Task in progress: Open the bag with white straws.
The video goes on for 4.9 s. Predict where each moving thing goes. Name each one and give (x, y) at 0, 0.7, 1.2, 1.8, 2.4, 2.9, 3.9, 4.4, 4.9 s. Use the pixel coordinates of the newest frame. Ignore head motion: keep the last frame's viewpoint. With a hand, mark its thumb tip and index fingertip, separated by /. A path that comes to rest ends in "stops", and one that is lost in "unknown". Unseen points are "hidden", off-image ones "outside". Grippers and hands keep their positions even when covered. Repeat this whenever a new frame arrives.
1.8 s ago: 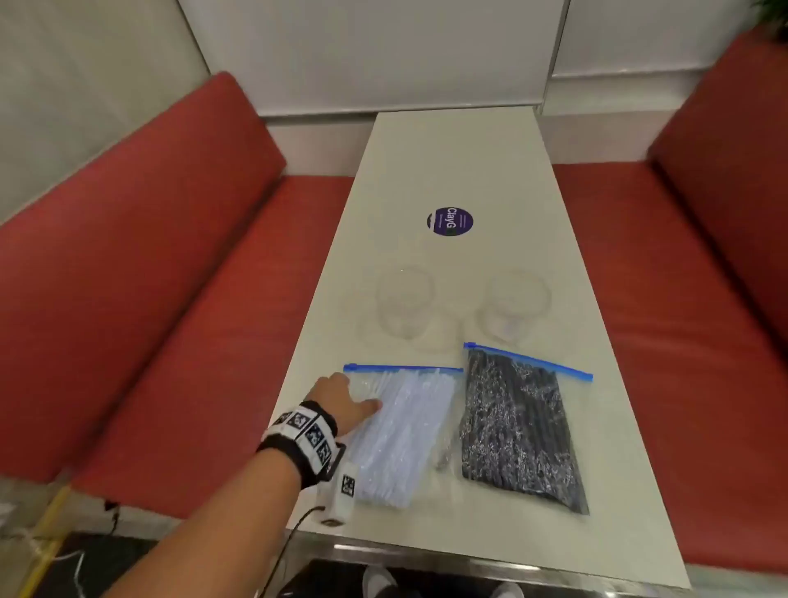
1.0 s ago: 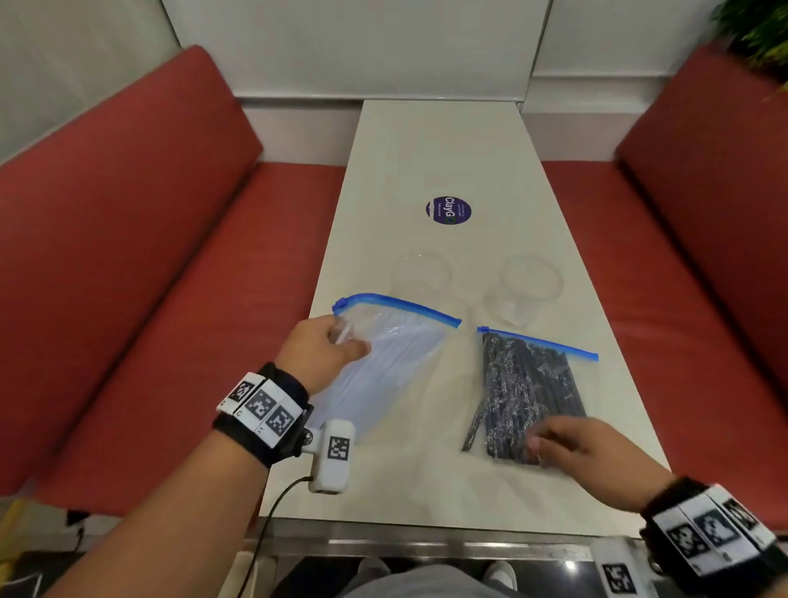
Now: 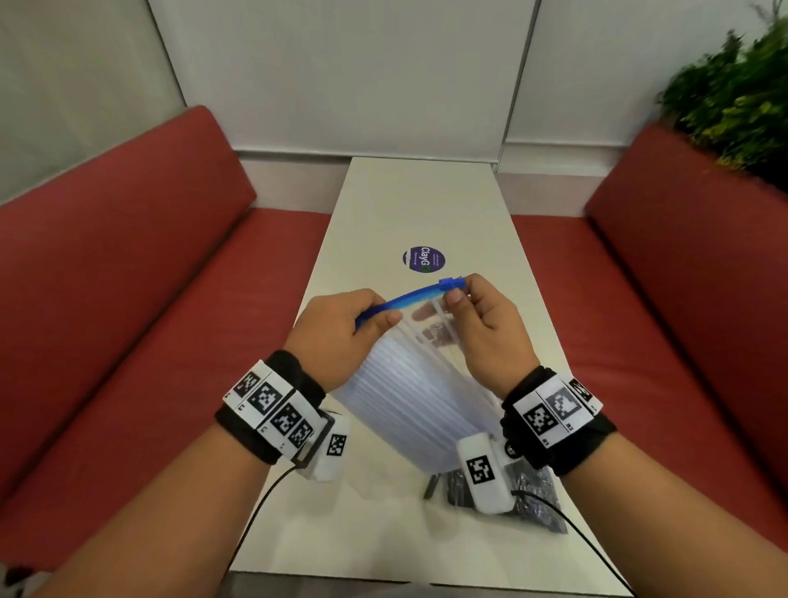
clear zip bag with blue seal: (412, 376) (459, 343) (433, 328) (442, 319) (454, 315) (448, 321) (441, 315) (445, 306) (438, 306)
bundle of white straws: (412, 395) (458, 359) (434, 341) (436, 328) (438, 319) (444, 321) (439, 315) (443, 306) (434, 287)
left hand: (397, 310)/(387, 316) (389, 296)/(396, 295) (427, 331)/(406, 297) (410, 255)/(344, 209) (414, 260)/(411, 234) (385, 274)/(365, 270) (371, 266)/(355, 258) (388, 249)/(366, 245) (441, 285)/(400, 259)
right hand: (451, 288)/(437, 302) (510, 261)/(492, 280) (478, 258)/(463, 273) (428, 361)/(437, 310) (436, 352)/(451, 305) (441, 356)/(453, 315) (438, 343)/(444, 300) (444, 328)/(440, 291) (451, 271)/(440, 266)

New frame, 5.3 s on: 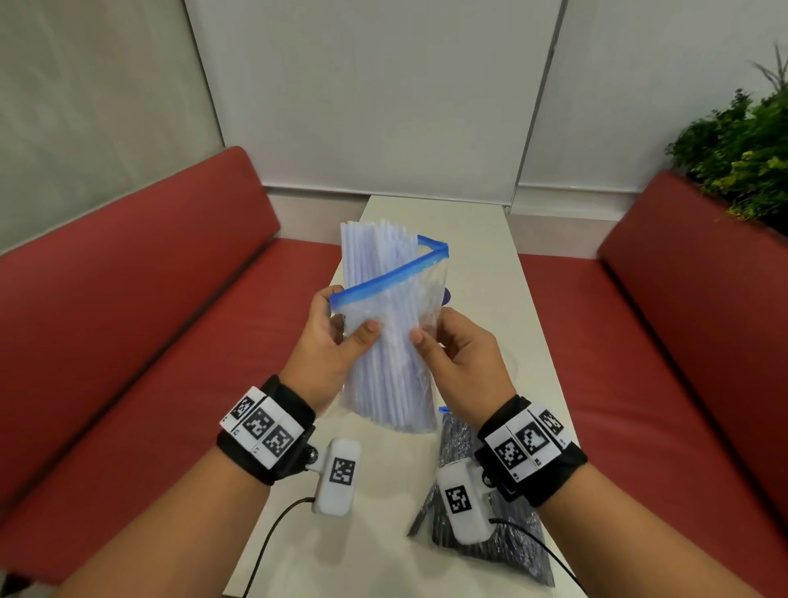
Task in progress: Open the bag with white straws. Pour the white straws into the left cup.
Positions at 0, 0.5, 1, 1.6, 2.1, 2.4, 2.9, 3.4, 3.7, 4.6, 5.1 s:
clear zip bag with blue seal: (392, 345) (387, 349) (385, 352) (385, 336) (389, 284) (384, 273) (377, 287) (377, 281) (388, 295) (391, 309) (385, 293)
bundle of white straws: (385, 327) (378, 330) (380, 329) (379, 319) (387, 285) (380, 268) (377, 287) (376, 282) (387, 295) (390, 310) (382, 296)
left hand: (385, 323)/(361, 295) (391, 349)/(384, 301) (393, 326)/(383, 306) (371, 309)/(346, 261) (334, 252)/(416, 270) (391, 319)/(395, 295) (392, 314)/(385, 315) (388, 308)/(378, 309) (399, 319)/(389, 322) (402, 326)/(383, 320) (391, 313)/(375, 300)
right hand: (414, 331)/(416, 340) (402, 331)/(420, 322) (417, 335)/(424, 332) (413, 348)/(388, 305) (412, 302)/(399, 270) (397, 286)/(399, 279) (384, 287)/(391, 298) (384, 278)/(387, 287) (395, 292)/(400, 302) (397, 311)/(405, 306) (399, 300)/(403, 299)

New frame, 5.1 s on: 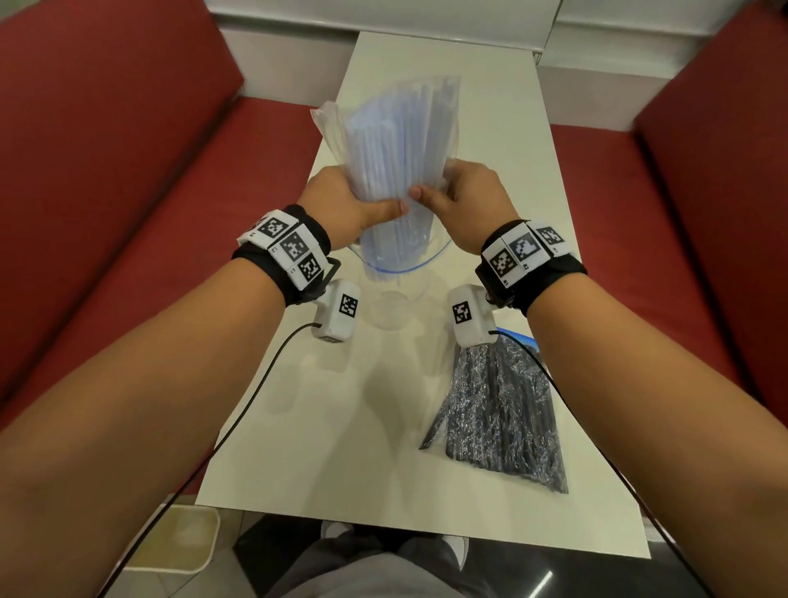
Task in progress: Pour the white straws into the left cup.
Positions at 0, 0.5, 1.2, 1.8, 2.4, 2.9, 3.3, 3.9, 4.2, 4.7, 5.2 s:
clear zip bag with blue seal: (396, 175) (407, 198) (400, 198) (400, 190) (401, 191) (407, 174) (408, 173) (399, 174) (401, 168) (402, 132) (386, 31)
bundle of white straws: (396, 181) (405, 204) (394, 243) (395, 254) (396, 259) (390, 263) stops
left hand: (406, 206)/(381, 185) (420, 219)/(389, 202) (404, 222)/(378, 201) (388, 212)/(382, 198) (404, 210)/(387, 189) (403, 164)/(401, 159) (403, 160)/(400, 158) (387, 162)/(387, 164) (388, 157)/(388, 162) (390, 132)/(389, 133) outside
right hand: (418, 186)/(424, 185) (419, 207)/(426, 203) (423, 207)/(430, 216) (422, 197)/(429, 205) (423, 186)/(429, 210) (442, 144)/(429, 179) (465, 120)/(443, 159) (464, 122)/(444, 127) (432, 160)/(433, 156) (443, 121)/(442, 126) outside

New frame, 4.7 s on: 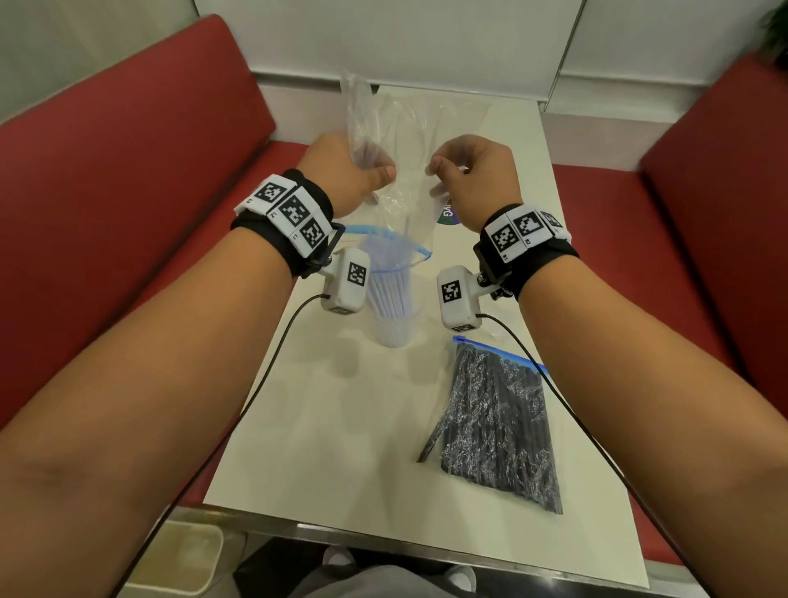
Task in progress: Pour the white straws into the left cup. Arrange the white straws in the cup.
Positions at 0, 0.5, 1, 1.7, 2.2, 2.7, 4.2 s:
clear zip bag with blue seal: (400, 170) (375, 98) (356, 400) (359, 419) stops
bundle of white straws: (390, 281) (390, 281) (390, 281) (380, 271) (392, 267) (395, 261) (400, 268)
left hand: (391, 170)/(390, 171) (364, 61)/(344, 54) (335, 386)/(323, 368) (397, 298)/(379, 265) (393, 283)/(369, 236) (407, 284)/(397, 269) (417, 241)/(422, 228)
right hand: (436, 162)/(434, 165) (444, 41)/(449, 42) (380, 370)/(394, 370) (386, 282)/(398, 265) (410, 273)/(439, 250) (405, 275)/(408, 270) (395, 280)/(419, 240)

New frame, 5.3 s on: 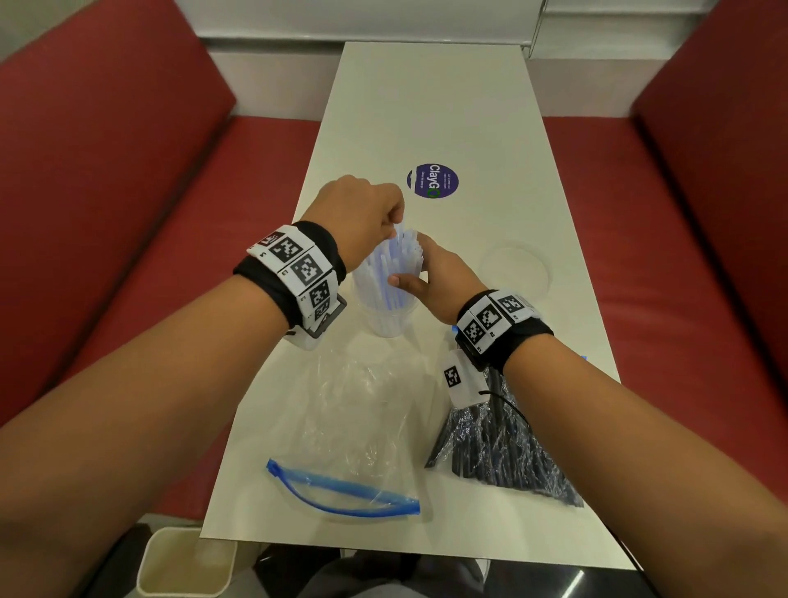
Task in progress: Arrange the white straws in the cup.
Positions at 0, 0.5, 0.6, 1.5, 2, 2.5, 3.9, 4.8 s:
left hand: (393, 219)/(391, 211) (417, 210)/(406, 211) (419, 219)/(417, 222) (399, 205)/(395, 199) (399, 216)/(403, 208) (390, 220)/(396, 219) (396, 275)/(381, 227) (409, 281)/(392, 228)
right hand: (391, 276)/(401, 242) (395, 271)/(400, 246) (397, 272)/(401, 246) (419, 256)/(414, 253) (394, 293)/(406, 239) (404, 256)/(409, 259) (392, 217)/(399, 230) (386, 253)/(396, 234)

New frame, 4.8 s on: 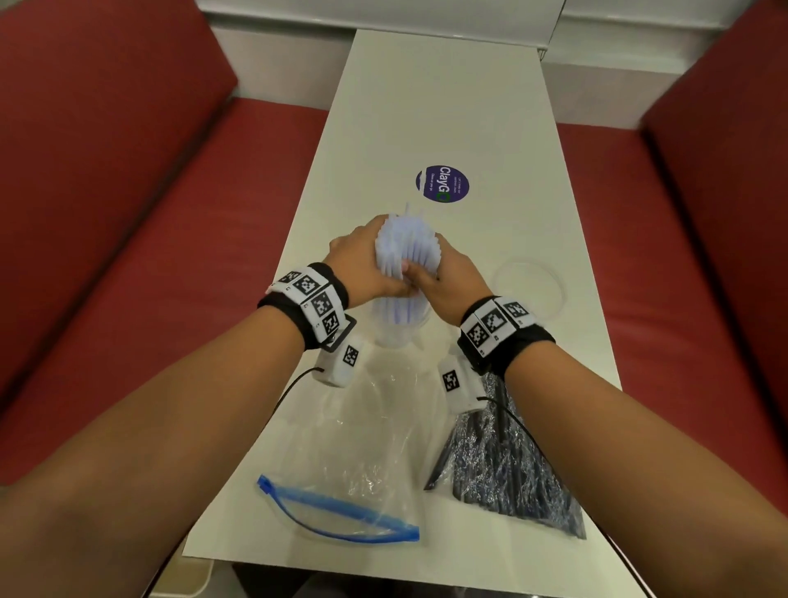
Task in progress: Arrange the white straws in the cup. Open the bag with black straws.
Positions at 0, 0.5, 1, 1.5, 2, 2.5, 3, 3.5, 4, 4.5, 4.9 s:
bundle of white straws: (404, 269) (400, 256) (399, 271) (394, 261) (396, 257) (397, 261) (389, 263) (392, 261) (404, 256) (409, 279) (409, 279)
zip bag of black straws: (511, 449) (511, 449) (511, 449) (511, 449) (511, 449) (511, 449) (511, 449) (511, 449) (511, 449) (531, 445) (582, 442)
left hand: (422, 295)/(406, 236) (417, 269)/(402, 233) (420, 216)/(416, 174) (360, 210)/(360, 201) (384, 165)/(386, 173) (402, 182)/(388, 194) (398, 286)/(382, 243) (395, 225)/(360, 197) (459, 295)/(440, 264) (525, 420)/(467, 380) (575, 395)/(551, 359)
right hand: (399, 263)/(410, 242) (394, 230)/(404, 227) (406, 256)/(412, 235) (402, 261)/(418, 229) (384, 250)/(408, 224) (384, 251)/(410, 220) (411, 262)/(407, 241) (423, 250)/(427, 228) (502, 330)/(490, 310) (550, 435)/(568, 372) (612, 373)/(608, 355)

